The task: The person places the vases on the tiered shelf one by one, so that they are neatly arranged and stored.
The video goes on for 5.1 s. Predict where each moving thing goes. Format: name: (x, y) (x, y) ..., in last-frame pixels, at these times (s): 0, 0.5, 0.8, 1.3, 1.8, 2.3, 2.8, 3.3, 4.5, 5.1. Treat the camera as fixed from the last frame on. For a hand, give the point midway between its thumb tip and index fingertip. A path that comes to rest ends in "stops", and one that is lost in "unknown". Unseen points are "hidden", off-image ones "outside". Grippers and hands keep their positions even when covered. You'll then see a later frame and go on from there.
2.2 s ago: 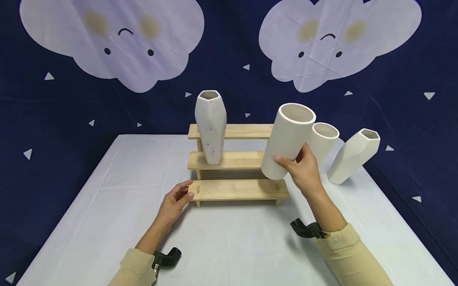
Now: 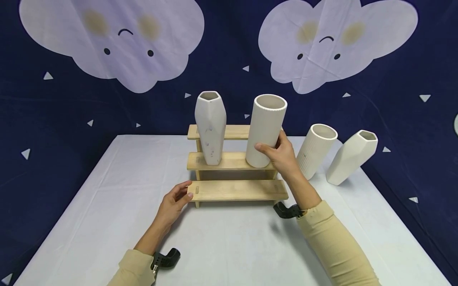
right hand: (263, 136) (262, 136) (262, 137) (262, 137) (263, 138) (267, 139) (275, 143) (282, 149) (296, 166) (305, 169)

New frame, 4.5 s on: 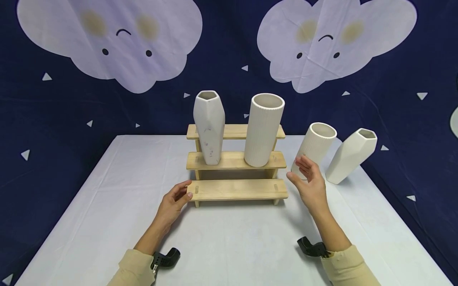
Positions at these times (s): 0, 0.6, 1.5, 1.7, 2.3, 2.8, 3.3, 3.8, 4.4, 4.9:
right hand: (295, 165) (304, 168) (313, 170) (315, 170) (318, 168) (318, 166) (316, 163) (314, 161) stops

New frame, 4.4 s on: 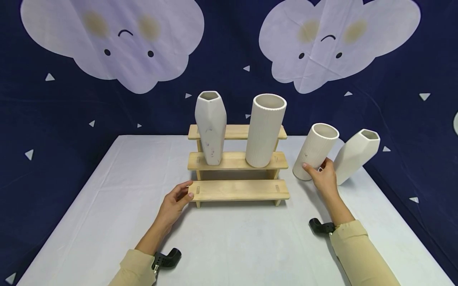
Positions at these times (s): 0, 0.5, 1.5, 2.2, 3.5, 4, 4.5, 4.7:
ribbed white cylindrical vase: (316, 151) (316, 151) (316, 151) (316, 151) (318, 156) (319, 159) stops
right hand: (315, 160) (314, 160) (312, 159) (312, 159) (314, 165) (314, 168) (314, 171) (314, 172)

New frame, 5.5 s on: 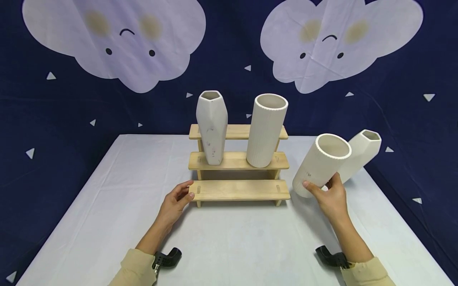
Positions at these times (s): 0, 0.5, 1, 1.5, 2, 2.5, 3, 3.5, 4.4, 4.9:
ribbed white cylindrical vase: (321, 164) (320, 166) (316, 167) (308, 169) (299, 169) (289, 170) (278, 169) (268, 169) (259, 169) (257, 168)
right hand: (314, 176) (312, 177) (307, 177) (300, 179) (292, 180) (283, 181) (272, 181) (265, 181) (256, 179) (253, 181)

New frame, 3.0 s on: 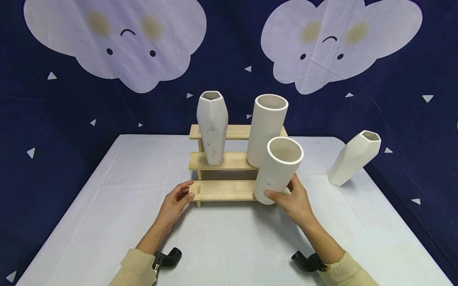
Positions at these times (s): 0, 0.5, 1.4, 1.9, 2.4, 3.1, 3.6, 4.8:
ribbed white cylindrical vase: (278, 169) (269, 169) (260, 169) (257, 168) (257, 169) (254, 168) (245, 167) (236, 167)
right hand: (272, 181) (265, 181) (256, 180) (253, 181) (255, 185) (254, 187) (248, 186) (238, 185)

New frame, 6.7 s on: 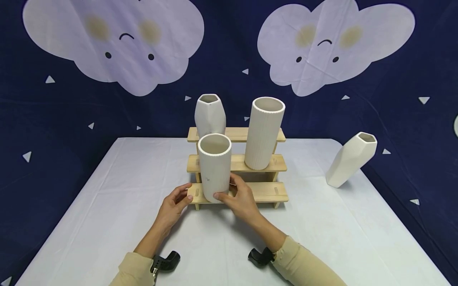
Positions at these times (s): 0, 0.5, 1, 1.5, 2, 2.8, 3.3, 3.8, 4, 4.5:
right hand: (220, 184) (217, 184) (214, 185) (213, 184) (215, 185) (229, 187) (246, 185) (262, 183) (269, 182) (285, 180)

